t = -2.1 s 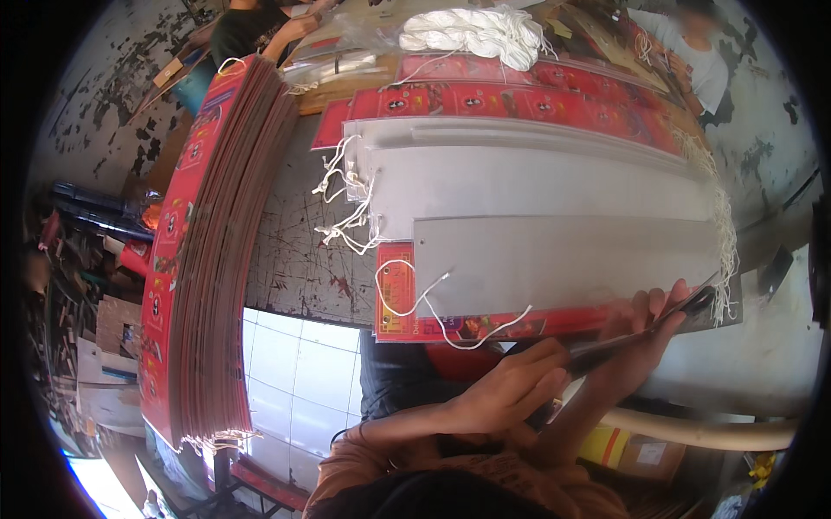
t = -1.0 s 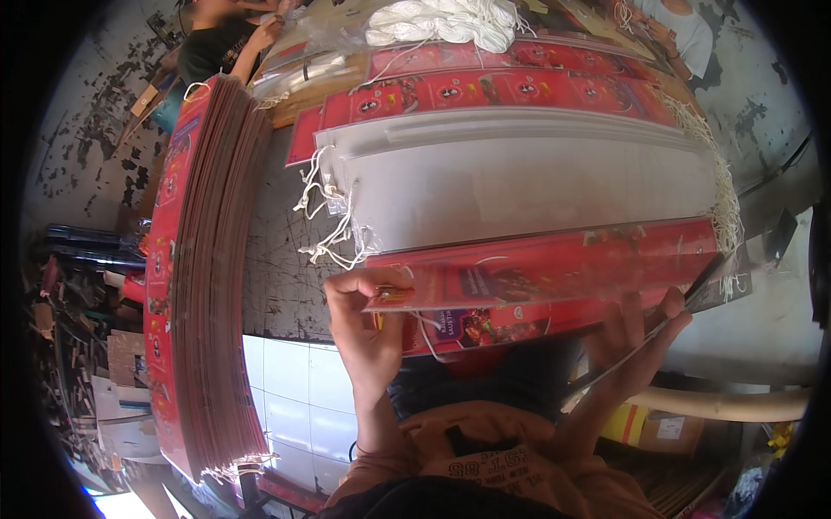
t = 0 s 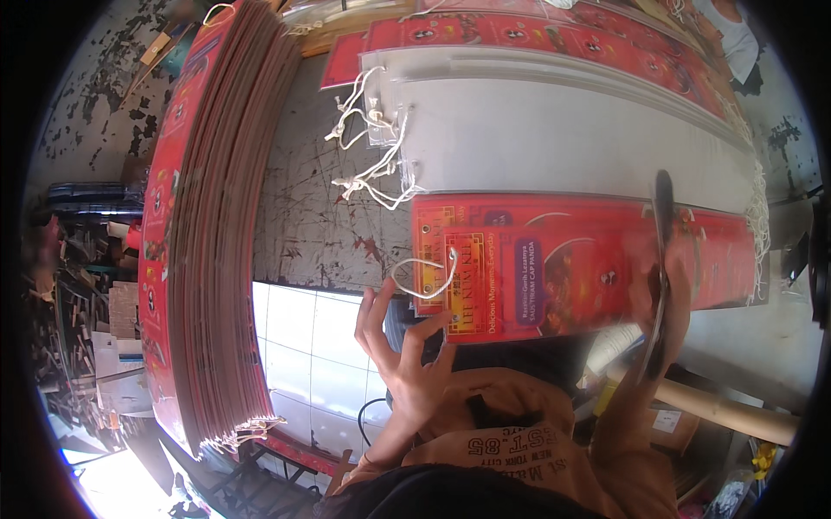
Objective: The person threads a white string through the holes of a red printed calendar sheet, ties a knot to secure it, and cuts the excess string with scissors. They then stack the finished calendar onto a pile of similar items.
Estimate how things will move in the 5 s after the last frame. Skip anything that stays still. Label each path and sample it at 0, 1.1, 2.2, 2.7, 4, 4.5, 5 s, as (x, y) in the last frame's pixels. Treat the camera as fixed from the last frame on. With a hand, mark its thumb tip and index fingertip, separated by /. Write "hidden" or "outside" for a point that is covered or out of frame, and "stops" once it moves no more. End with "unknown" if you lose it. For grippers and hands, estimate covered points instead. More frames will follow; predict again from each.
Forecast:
black-handled scissors: (662, 285) (607, 310) (582, 359) (471, 368) (616, 250) stops
red calendar sheet with white back: (604, 279) (606, 259) (615, 281) (617, 281) (613, 282) stops
white string: (422, 288) (422, 288) (422, 288) (434, 317) (430, 326) (426, 323) (429, 318)
left hand: (442, 334)/(438, 317) (447, 322)/(472, 326) (460, 355)/(469, 333) (463, 355)/(459, 336) (458, 337)/(459, 323) (444, 323)/(450, 309) (443, 339)/(449, 328)
right hand: (682, 247)/(648, 264) (572, 326)/(583, 305) (525, 361)/(533, 348) (476, 376)/(474, 346) (611, 254)/(603, 244) (605, 251)/(598, 243) unknown

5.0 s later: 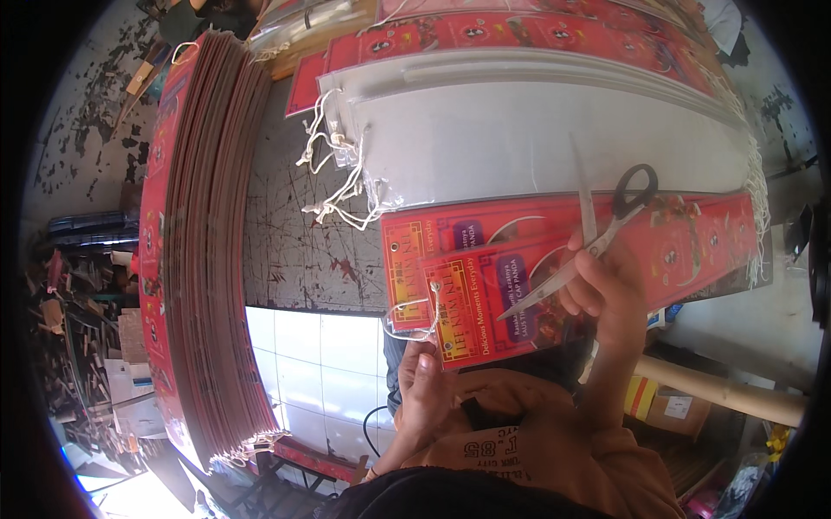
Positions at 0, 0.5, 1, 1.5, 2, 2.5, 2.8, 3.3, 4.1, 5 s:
black-handled scissors: (595, 249) (597, 247) (494, 340) (383, 399) (305, 271) (306, 236) stops
white string: (409, 331) (412, 329) (412, 315) (412, 315) (412, 315) (412, 315) (417, 317) (474, 357) (488, 332) (484, 294)
left hand: (427, 349)/(434, 338) (435, 353)/(421, 353) (405, 406)/(402, 340) (396, 404)/(386, 324) (321, 269)/(294, 240) (371, 298)/(343, 264) (402, 372)/(380, 359) (471, 418)/(452, 401) (444, 387)/(432, 385) (433, 357)/(442, 341)

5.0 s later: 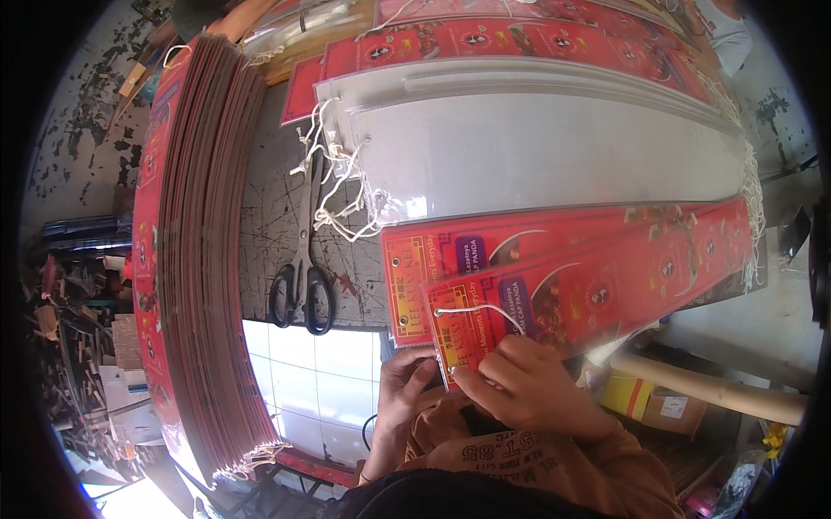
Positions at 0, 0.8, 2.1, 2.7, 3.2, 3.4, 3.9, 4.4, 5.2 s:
red calendar sheet with white back: (600, 295) (600, 294) (597, 297) (592, 295) (591, 297) (591, 294) (609, 287) (617, 298) (613, 283)
white string: (487, 310) (486, 307) (476, 313) (475, 306) (455, 312) (443, 312) (451, 316) (447, 339) (399, 346)
left hand: (433, 367)/(442, 351) (432, 369)/(445, 351) (436, 364)/(441, 355) (425, 363)/(444, 340) (415, 339)/(436, 328) (416, 336)/(437, 322) (424, 345)/(453, 333) (403, 354)/(464, 338) (317, 365)/(342, 359)
right hand: (476, 388)/(464, 370) (477, 385)/(467, 361) (464, 395)/(460, 378) (463, 389)/(438, 362) (458, 383)/(438, 362) (461, 375)/(446, 354) (484, 363)/(471, 349) (497, 393)/(486, 385) (500, 380)/(494, 369)

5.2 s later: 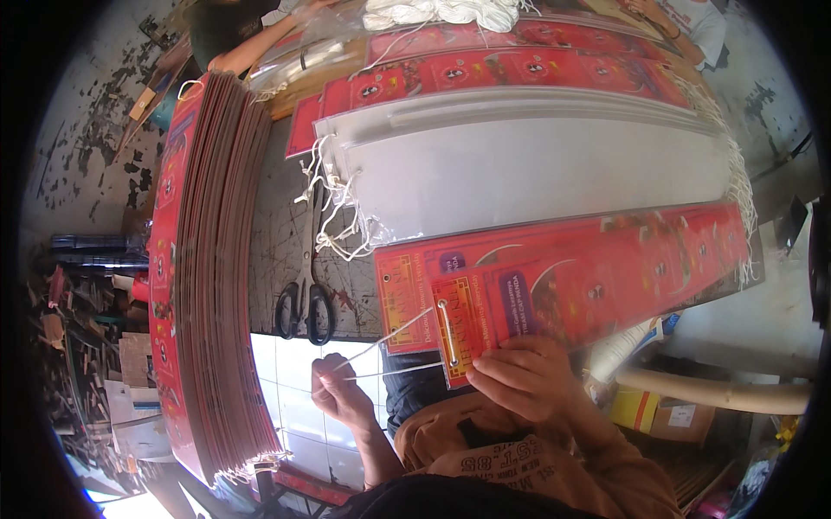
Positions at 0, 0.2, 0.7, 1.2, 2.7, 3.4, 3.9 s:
white string: (390, 350) (388, 343) (455, 329) (469, 304) (505, 313) (505, 327) (499, 319)
left hand: (318, 372)/(342, 368) (350, 373)/(359, 369) (475, 327)/(458, 318) (455, 315)/(461, 283) (494, 318)/(484, 299) (511, 327)/(498, 308) (488, 327)/(472, 314)
right hand: (487, 385)/(480, 373) (483, 381)/(477, 361) (490, 337)/(483, 303) (500, 318)/(500, 297) (502, 319)/(502, 298) (519, 326)/(513, 316) (514, 322)/(500, 307)

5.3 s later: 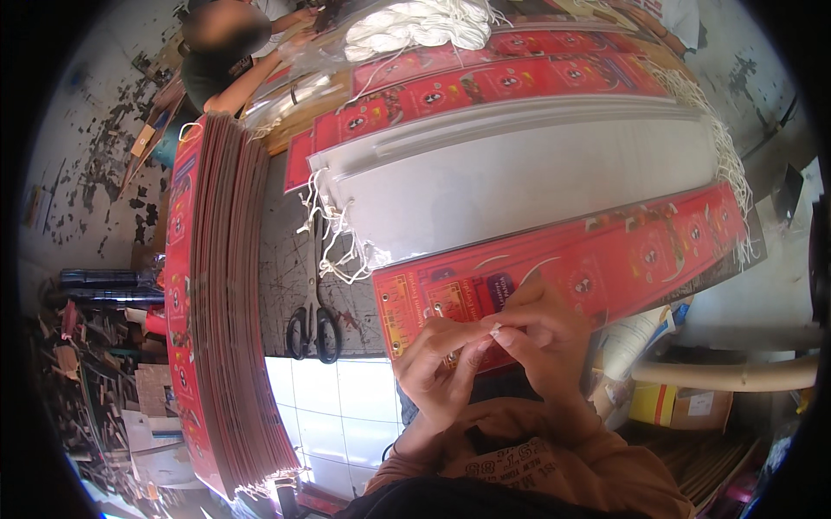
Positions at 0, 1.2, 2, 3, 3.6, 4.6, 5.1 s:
white string: (495, 330) (430, 354) (425, 344) (438, 342) (433, 341) (426, 329) (412, 337)
left hand: (488, 335)/(480, 326) (423, 353)/(450, 376) (410, 356)/(412, 359) (429, 330)/(430, 326) (423, 333)/(413, 301) (409, 322)/(390, 309) (406, 341)/(390, 336)
right hand: (493, 334)/(491, 317) (451, 369)/(451, 363) (427, 369)/(421, 353) (437, 335)/(440, 319) (437, 340)/(434, 325) (446, 332)/(433, 301) (441, 340)/(424, 313)

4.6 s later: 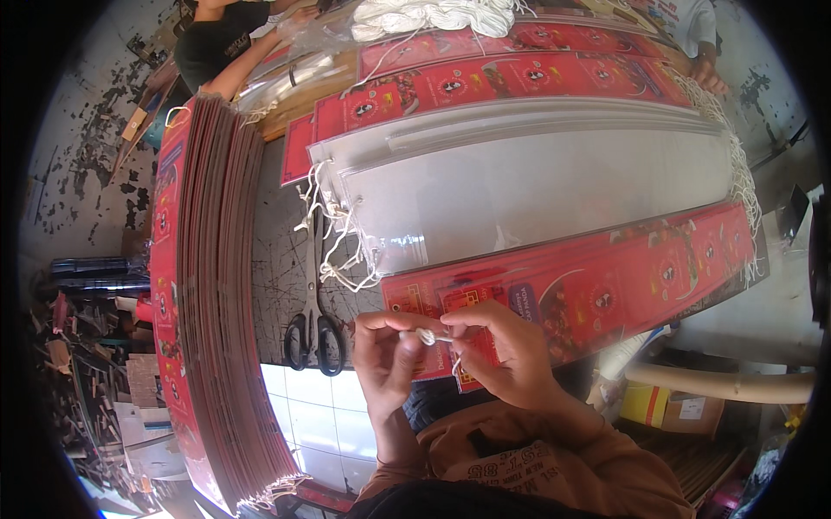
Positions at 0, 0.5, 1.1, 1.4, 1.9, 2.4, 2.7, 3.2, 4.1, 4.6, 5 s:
red calendar sheet with white back: (602, 301) (602, 301) (600, 302) (600, 298) (563, 193) (552, 199) (552, 202) (548, 193) (547, 195) (574, 204) (564, 182)
white string: (439, 341) (423, 350) (376, 345) (382, 323) (384, 245) (384, 245) (388, 241) (389, 259) hidden hidden hidden
stack of white-backed calendars: (528, 182) (528, 182) (528, 182) (528, 182) (550, 179) (541, 177) (536, 178) (542, 175) (547, 167) (577, 178) (562, 161)
left hand: (424, 339)/(403, 322) (419, 357)/(402, 351) (322, 352)/(325, 350) (315, 346)/(317, 307) (328, 202)/(310, 171) (332, 164)/(296, 158) (287, 175)/(285, 168) (289, 179)/(299, 162) (446, 200)/(340, 138) (443, 209)/(344, 146) (389, 197)/(317, 149)
right hand: (462, 347)/(451, 316) (457, 356)/(441, 328) (574, 360)/(579, 309) (620, 333)/(608, 311) (580, 200)/(544, 120) (582, 202)/(518, 87) (586, 206)/(545, 89) (589, 191)/(595, 125) (583, 194)/(579, 117) (785, 175)/(755, 151) (764, 130)/(741, 131)

